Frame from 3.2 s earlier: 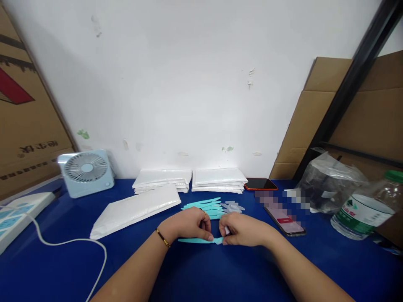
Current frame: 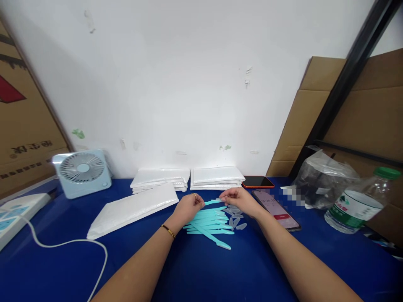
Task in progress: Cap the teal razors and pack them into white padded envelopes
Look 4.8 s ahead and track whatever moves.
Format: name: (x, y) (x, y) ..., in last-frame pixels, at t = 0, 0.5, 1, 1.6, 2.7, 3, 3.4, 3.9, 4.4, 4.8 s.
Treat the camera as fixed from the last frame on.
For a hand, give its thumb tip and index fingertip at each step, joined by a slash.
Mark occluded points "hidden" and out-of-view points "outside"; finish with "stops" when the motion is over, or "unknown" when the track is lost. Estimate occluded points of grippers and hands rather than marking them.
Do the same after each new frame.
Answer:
left hand: (204, 204)/(203, 206) (205, 203)/(204, 203) (202, 215)/(202, 214) (203, 210)/(202, 211) (202, 204)/(202, 208) (205, 214)/(204, 212) (203, 213)/(201, 213) (202, 205)/(201, 205) (204, 205)/(204, 203) (210, 222)/(205, 221)
right hand: (223, 199)/(221, 198) (220, 200)/(217, 199) (235, 207)/(234, 207) (233, 204)/(230, 205) (224, 203)/(221, 203) (238, 201)/(236, 201) (240, 205)/(239, 205) (229, 200)/(228, 202) (223, 201)/(219, 202) (236, 215)/(236, 213)

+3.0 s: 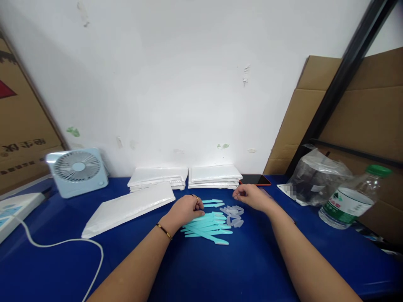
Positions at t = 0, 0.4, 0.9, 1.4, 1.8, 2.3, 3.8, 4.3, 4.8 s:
left hand: (203, 212)/(202, 210) (200, 211)/(198, 211) (200, 203)/(198, 203) (202, 203)/(201, 201) (207, 219)/(203, 218) (206, 211)/(203, 212) (203, 208)/(201, 210) (203, 206)/(204, 200) (198, 210)/(198, 214)
right hand: (235, 199)/(234, 199) (238, 203)/(237, 203) (226, 198)/(226, 200) (221, 199)/(217, 200) (233, 213)/(234, 211) (228, 210)/(229, 210) (228, 206)/(229, 205) (223, 201)/(222, 200) (231, 208)/(228, 209)

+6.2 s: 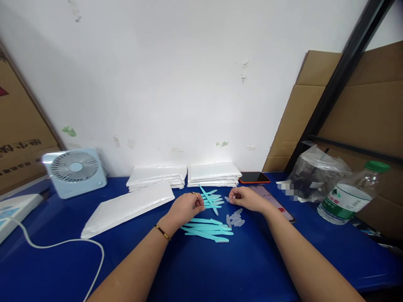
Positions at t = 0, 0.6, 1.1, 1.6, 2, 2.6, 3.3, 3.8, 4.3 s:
left hand: (205, 208)/(202, 208) (206, 208)/(206, 200) (205, 204)/(206, 197) (204, 214)/(202, 216) (200, 209)/(198, 211) (204, 207)/(202, 209) (207, 207)/(207, 201) (200, 211)/(201, 214) (199, 205)/(201, 209)
right hand: (231, 203)/(231, 203) (219, 207)/(219, 207) (229, 221)/(225, 218) (228, 212)/(225, 211) (229, 217)/(224, 213) (229, 209)/(222, 204) (227, 200)/(224, 199) (232, 207)/(232, 206) (227, 204)/(227, 205)

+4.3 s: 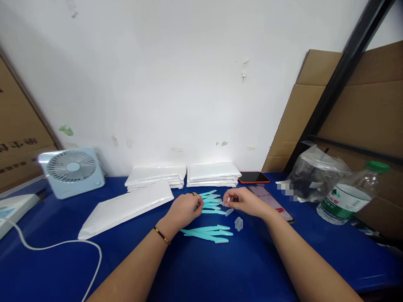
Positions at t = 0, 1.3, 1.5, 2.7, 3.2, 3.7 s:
left hand: (199, 206)/(200, 209) (208, 222)/(204, 222) (204, 219)/(203, 221) (210, 228)/(209, 225) (202, 215)/(202, 217) (206, 211)/(207, 204)
right hand: (226, 205)/(226, 205) (238, 207)/(235, 206) (237, 210)/(232, 209) (235, 218)/(233, 216) (236, 213)/(233, 216) (226, 208)/(223, 209)

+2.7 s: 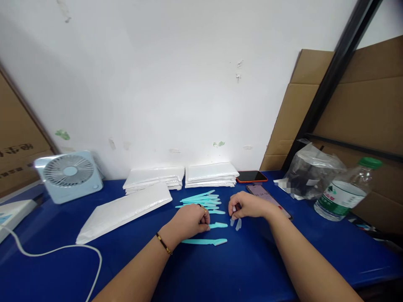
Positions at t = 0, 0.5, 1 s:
left hand: (209, 229)/(207, 225) (200, 216)/(201, 217) (204, 212)/(205, 205)
right hand: (234, 218)/(231, 216) (234, 213)/(232, 215) (224, 208)/(221, 209)

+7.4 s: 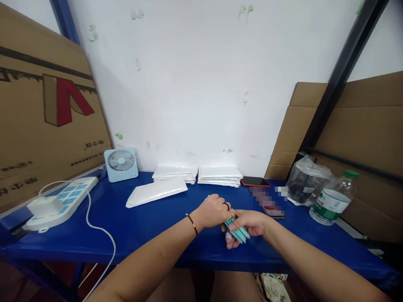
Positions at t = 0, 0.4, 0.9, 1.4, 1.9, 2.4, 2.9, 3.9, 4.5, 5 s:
white padded envelope: (157, 191) (157, 191) (203, 227) (196, 244) (207, 228) (213, 236) (215, 229) (210, 233) (213, 228) (210, 220)
bunch of teal razors: (233, 226) (231, 219) (246, 203) (240, 209) (258, 198) (263, 225) (252, 224) hidden hidden hidden
left hand: (228, 213)/(226, 216) (198, 196)/(200, 178) (192, 228)/(203, 236) (201, 232)/(193, 202) (214, 233)/(219, 229) (220, 257)/(222, 217) (219, 248)/(227, 217) (183, 216)/(182, 204) (194, 237)/(198, 219) (218, 239)/(220, 222)
right hand: (228, 234)/(223, 232) (222, 220)/(228, 229) (237, 204)/(244, 213) (239, 214)/(245, 216) (256, 204)/(262, 209) (272, 226)/(271, 225) (262, 225)/(256, 221) (250, 206)/(240, 203) (245, 220)/(243, 222) (244, 239)/(234, 221)

